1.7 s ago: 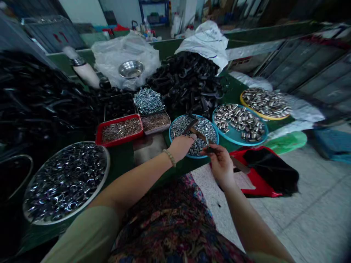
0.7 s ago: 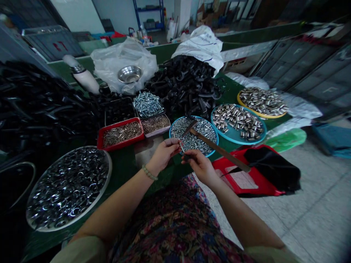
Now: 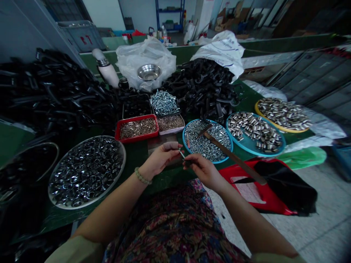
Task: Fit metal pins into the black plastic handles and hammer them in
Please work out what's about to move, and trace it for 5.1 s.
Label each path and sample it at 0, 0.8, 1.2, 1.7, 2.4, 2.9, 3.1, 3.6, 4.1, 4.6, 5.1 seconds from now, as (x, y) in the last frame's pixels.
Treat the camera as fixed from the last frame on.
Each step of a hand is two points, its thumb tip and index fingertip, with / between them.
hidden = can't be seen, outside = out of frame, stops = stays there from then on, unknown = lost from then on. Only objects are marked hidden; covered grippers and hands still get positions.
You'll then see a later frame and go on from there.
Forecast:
bolt with black knob: (185, 159) (179, 156) (178, 154) (186, 150) (169, 154) (172, 157) (173, 158) (174, 160) (174, 169) (175, 169) (158, 166)
small silver nut: (180, 151) (171, 150) (172, 149) (180, 145) (166, 151) (170, 154) (170, 153) hidden hidden hidden hidden
slotted black plastic handle: hidden hidden hidden hidden (134, 149) (152, 155) (159, 158) (159, 159) (165, 165) (163, 164) (152, 163)
left hand: (180, 152)/(180, 146) (167, 154)/(175, 161) (128, 119)/(136, 115) (52, 133)/(47, 129) (140, 140)/(135, 131) (161, 153)/(155, 144) (169, 153)/(162, 146) (169, 158)/(160, 150) (173, 169)/(171, 158) (171, 169)/(167, 156) (161, 173)/(155, 147)
right hand: (191, 165)/(184, 159) (183, 157)/(181, 153) (181, 156)/(180, 153) (188, 151)/(187, 148) (178, 162)/(167, 158) (182, 168)/(170, 162) (178, 164)/(173, 159) (180, 171)/(171, 165) (180, 176)/(174, 172) (176, 170)/(175, 163) (159, 168)/(166, 162)

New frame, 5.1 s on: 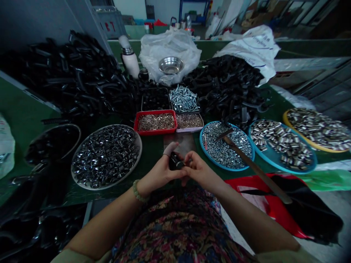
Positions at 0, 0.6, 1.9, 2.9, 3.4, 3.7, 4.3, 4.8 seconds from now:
wooden-handled hammer: (247, 160) (247, 160) (222, 152) (253, 159) stops
slotted black plastic handle: (174, 161) (180, 151) (180, 152) (175, 140) (177, 143) (174, 145) (175, 147) (178, 147)
silver coil spring: hidden hidden hidden (264, 145) (227, 140) (195, 143) (188, 143) hidden
left hand: (184, 173)/(177, 144) (181, 159)/(185, 152) (180, 158)/(179, 145) (181, 134)/(178, 128) (189, 143)/(180, 135) (184, 147)/(176, 137) (186, 150)/(177, 137) (192, 155)/(191, 148)
right hand: (183, 168)/(188, 163) (162, 119)/(163, 118) (217, 147)/(214, 141) (269, 152)/(264, 149) (232, 145)/(228, 140) (200, 145)/(200, 142) (191, 143)/(190, 142) (188, 151)/(183, 151)

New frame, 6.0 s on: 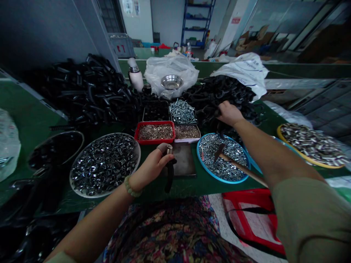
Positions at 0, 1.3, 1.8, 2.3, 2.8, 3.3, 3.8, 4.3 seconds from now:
wooden-handled hammer: (241, 167) (241, 167) (241, 167) (241, 167) (241, 167) (241, 167) (238, 164) (198, 157)
slotted black plastic handle: (170, 171) (171, 177) (162, 160) (167, 164) (167, 164) (171, 162) stops
forked black plastic handle: (217, 114) (197, 187) (176, 153) stops
silver coil spring: (169, 150) (176, 156) (172, 157) (180, 158) stops
small metal pin: hidden hidden hidden (160, 124) (162, 133) (170, 146) hidden hidden
left hand: (172, 153)/(171, 155) (177, 164)/(178, 163) (164, 161)/(168, 151) (157, 126)/(160, 127) (164, 135)/(165, 126) (170, 154)/(172, 141) (173, 156)/(179, 154) (169, 165)/(173, 156)
right hand: (218, 112)/(218, 108) (174, 155)/(180, 165) (167, 132)/(168, 132) (165, 128)/(164, 127) (188, 152)/(183, 150) (184, 153)/(179, 150) (226, 160)/(227, 156) (195, 155)/(191, 150)

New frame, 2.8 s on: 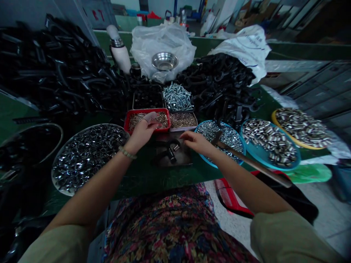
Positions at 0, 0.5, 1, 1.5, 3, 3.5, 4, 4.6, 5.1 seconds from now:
wooden-handled hammer: (242, 157) (242, 157) (235, 152) (198, 149) (241, 154) stops
forked black plastic handle: (171, 144) (173, 142) (171, 143) (172, 143) (178, 158) (178, 158) (177, 158) (176, 160) (176, 161)
small metal pin: (155, 123) (166, 137) hidden hidden hidden hidden hidden hidden hidden
small metal pin: hidden hidden hidden hidden (186, 115) (182, 135) (178, 138) hidden hidden
left hand: (158, 124)/(159, 115) (165, 146)/(168, 131) (169, 147)/(175, 144) (165, 157)/(169, 147) (184, 116)/(182, 118) (182, 115)/(184, 115) (170, 137)/(170, 136) (171, 146)/(172, 146) (170, 152)/(172, 150)
right hand: (185, 142)/(180, 140) (180, 144)/(175, 140) (223, 148)/(225, 143) (193, 146)/(188, 140) (188, 121)/(186, 120) (180, 138)/(179, 139) (179, 141)/(179, 140) (178, 142)/(178, 141) (180, 143)/(177, 142)

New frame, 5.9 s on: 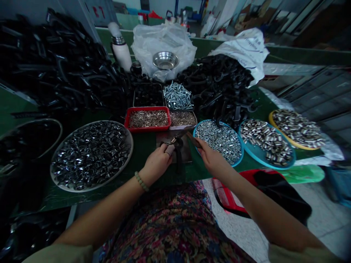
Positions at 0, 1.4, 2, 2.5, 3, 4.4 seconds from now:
wooden-handled hammer: (197, 145) (207, 146) (212, 150) (210, 152) (207, 153) (226, 151)
small metal pin: hidden (182, 115) (177, 134) (177, 143) hidden hidden
left hand: (170, 158)/(173, 148) (181, 115)/(181, 118) (178, 134)/(180, 131) (175, 149)/(174, 147) (175, 150)/(176, 147) (60, 118)/(53, 126)
right hand: (201, 151)/(196, 140) (207, 152)/(204, 141) (210, 155)/(206, 146) (209, 157)/(205, 147) (206, 158)/(203, 149) unknown

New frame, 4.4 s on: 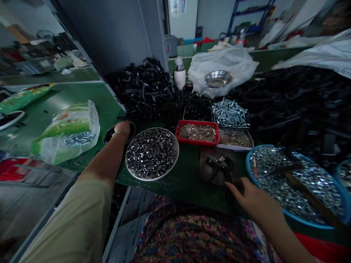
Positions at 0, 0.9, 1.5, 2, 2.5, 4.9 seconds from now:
slotted black plastic handle: hidden (231, 187) (162, 170) (103, 161) (84, 191) hidden
forked black plastic handle: hidden (252, 196) (171, 159) (109, 156) (92, 180) hidden
silver coil spring: hidden (234, 163) (158, 147) (115, 161) (82, 173) hidden
stack of black hand grippers: hidden (108, 163) (108, 163) (102, 170) (99, 195) hidden
left hand: (139, 122)/(135, 127) (218, 168)/(216, 161) (155, 174)/(160, 166) (92, 158)/(96, 159) (75, 192)/(90, 189) (181, 118)/(182, 116)

